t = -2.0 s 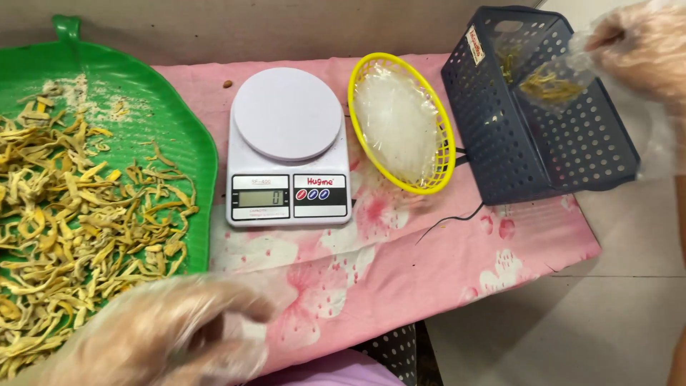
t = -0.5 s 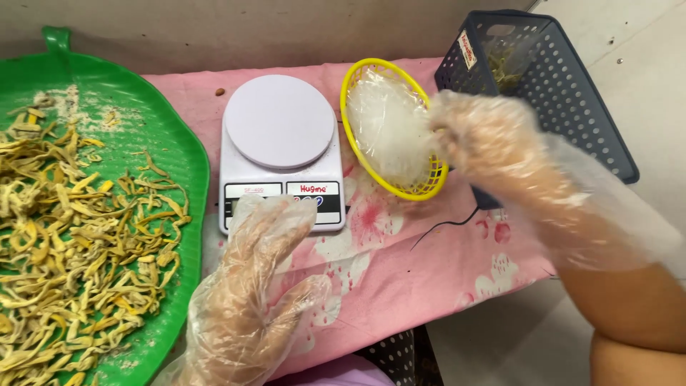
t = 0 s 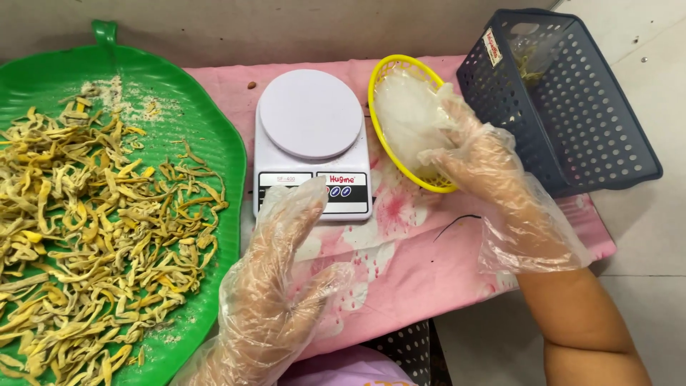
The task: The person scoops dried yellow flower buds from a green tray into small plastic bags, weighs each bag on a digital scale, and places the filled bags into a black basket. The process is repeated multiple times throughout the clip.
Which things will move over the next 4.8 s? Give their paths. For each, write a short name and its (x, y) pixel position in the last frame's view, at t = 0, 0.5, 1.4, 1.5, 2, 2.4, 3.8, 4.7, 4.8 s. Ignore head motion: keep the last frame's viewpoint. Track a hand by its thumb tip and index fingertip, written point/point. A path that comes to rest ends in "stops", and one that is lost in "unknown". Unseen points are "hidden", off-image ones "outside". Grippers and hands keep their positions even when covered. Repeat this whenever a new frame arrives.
small clear plastic bag: hidden hidden hidden hidden (421, 152) (182, 252) outside (21, 219) (25, 220)
right hand: (424, 161)/(439, 100) (432, 154)/(433, 114) (421, 170)/(430, 122) (426, 169)/(430, 124) (419, 161)/(446, 112) (209, 288)/(183, 256) (124, 197)/(138, 189) (72, 178)/(87, 159) (82, 178)/(97, 169)

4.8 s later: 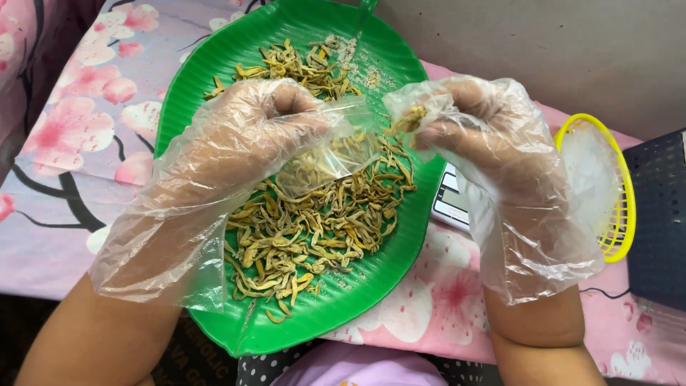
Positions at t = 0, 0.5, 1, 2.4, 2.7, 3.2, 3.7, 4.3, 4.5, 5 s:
small clear plastic bag: (330, 145) (331, 154) (332, 166) (341, 162) (375, 159) (416, 135) (417, 140) (407, 137) (400, 141) (412, 146)
pinch of dried yellow flower buds: (407, 119) (414, 120) (391, 130) (375, 120) (400, 110) (447, 86) (450, 80) (451, 83) (442, 89) (436, 113)
left hand: (325, 130)/(322, 137) (327, 140)/(321, 149) (327, 150)/(322, 157) (333, 139)/(335, 143) (376, 110)/(383, 130) (417, 84)/(424, 103) (414, 88)/(426, 96) (404, 84)/(406, 113) (399, 92)/(400, 119) (405, 103)/(410, 127)
right hand: (412, 133)/(412, 128) (410, 133)/(428, 121) (397, 139)/(414, 131) (385, 132)/(394, 139) (416, 119)/(434, 120) (467, 86)/(460, 106) (467, 86)/(475, 103) (464, 101)/(499, 113) (463, 97)/(477, 92) (469, 116)/(469, 120)

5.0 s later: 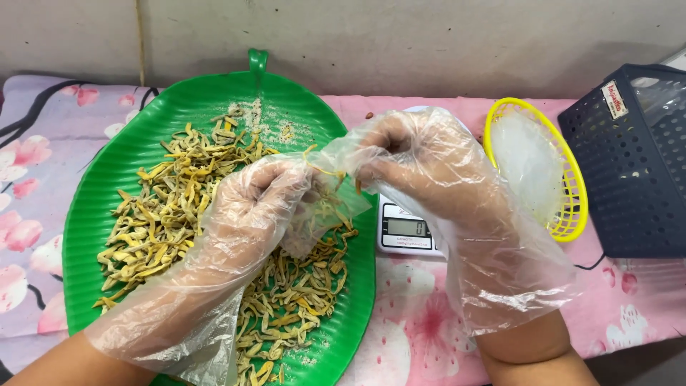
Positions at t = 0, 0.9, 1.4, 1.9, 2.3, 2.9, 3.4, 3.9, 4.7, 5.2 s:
small clear plastic bag: (324, 208) (326, 202) (328, 203) (324, 203) (303, 212) (303, 162) (286, 145) (231, 140) (267, 166) (241, 164)
pinch of dried yellow flower buds: (327, 180) (326, 197) (328, 200) (321, 196) (312, 200) (306, 174) (265, 168) (200, 168) (235, 189) (224, 180)
a few dried yellow flower buds: hidden hidden hidden hidden hidden hidden hidden hidden (304, 133) (254, 167)
left hand: (301, 171)/(318, 189) (299, 170)/(315, 178) (305, 174)/(322, 185) (296, 169)/(313, 179) (286, 162)/(301, 171) (289, 161)/(308, 162) (304, 184)/(292, 177) (240, 195)/(203, 167) (262, 214)/(234, 197) (258, 200)/(224, 184)
right hand: (360, 173)/(361, 177) (425, 167)/(429, 171) (423, 157)/(428, 154) (367, 164)/(371, 169) (313, 172)/(327, 173) (323, 160)/(317, 159) (331, 150)/(343, 154) (325, 144)/(338, 157) (323, 97)/(359, 113) (276, 131)/(288, 138)

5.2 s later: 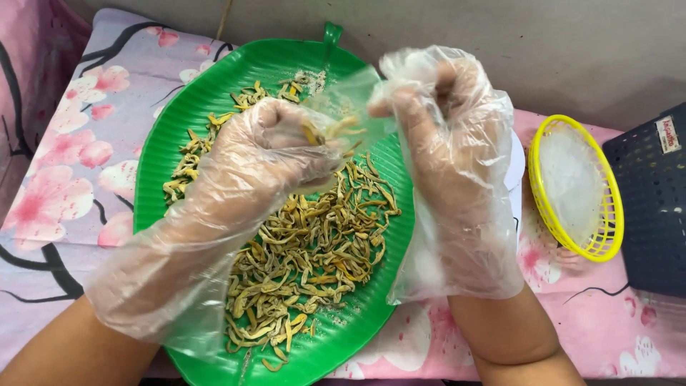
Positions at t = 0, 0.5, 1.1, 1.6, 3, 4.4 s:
small clear plastic bag: (343, 120) (339, 141) (278, 66) (284, 76) (311, 103) (316, 128)
pinch of dried yellow flower buds: (313, 135) (326, 157) hidden hidden (281, 128) (287, 142)
a few dried yellow flower buds: (343, 128) (348, 160) hidden hidden hidden hidden
single dried yellow flower bud: hidden hidden hidden hidden (361, 95) (328, 122)
left hand: (340, 160)/(311, 139) (309, 124)/(333, 141) (266, 95)/(247, 83) (271, 101)/(257, 87) (267, 90)/(292, 108) (280, 102)/(302, 121)
right hand: (399, 90)/(402, 101) (379, 111)/(386, 88) (325, 120)/(334, 112) (362, 120)/(360, 118) (388, 62)/(404, 90) (342, 109)/(361, 106)

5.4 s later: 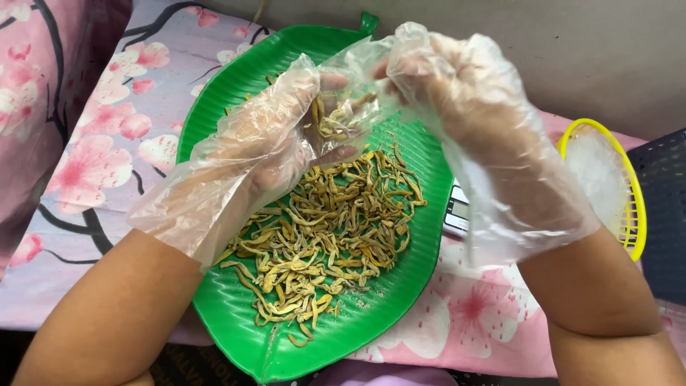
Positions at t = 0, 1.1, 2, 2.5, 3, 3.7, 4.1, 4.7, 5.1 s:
small clear plastic bag: (348, 99) (364, 95) (362, 108) (522, 95) (540, 158) (540, 161) (540, 161) (539, 150) (453, 126)
pinch of dried yellow flower buds: (322, 116) hidden hidden (505, 113) (532, 162) (534, 164) (534, 164) (529, 156) hidden
left hand: (312, 74)/(341, 85) (361, 141)/(359, 119) (367, 146)/(362, 130) (376, 159)/(366, 163) (443, 170)/(470, 146) (497, 175)/(510, 162) (499, 178)/(504, 163) (508, 182)/(501, 169) (480, 176)/(445, 100)
right hand: (390, 68)/(374, 82) (394, 99)/(376, 96) (389, 115)/(375, 120) (567, 98)/(582, 36) (577, 151)/(602, 117) (578, 150)/(582, 146) (569, 137)/(591, 124) (567, 143)/(577, 144) (500, 122)/(509, 122)

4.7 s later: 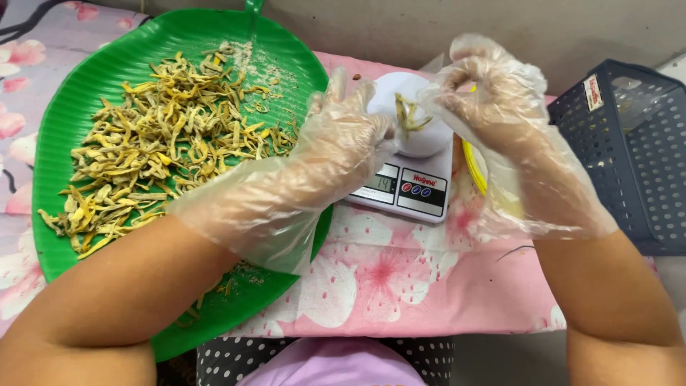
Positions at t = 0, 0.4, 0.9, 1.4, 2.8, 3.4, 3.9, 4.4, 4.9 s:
small clear plastic bag: (416, 107) (268, 78) (147, 66) (154, 81) (198, 118) (142, 70) (169, 82) (173, 91) (174, 83)
left hand: (391, 143)/(387, 131) (294, 123)/(285, 58) (170, 116)/(152, 97) (162, 133)/(148, 87) (185, 164)/(200, 118) (153, 108)/(163, 102) (168, 131)/(177, 91) (174, 143)/(191, 100) (178, 133)/(188, 117)
right hand: (439, 97)/(452, 97) (298, 65)/(314, 66) (257, 81)/(263, 81) (271, 93)/(284, 103) (164, 74)/(180, 67) (286, 64)/(283, 67) (276, 80)/(283, 82) (154, 40)/(163, 39) (209, 94)/(210, 90)

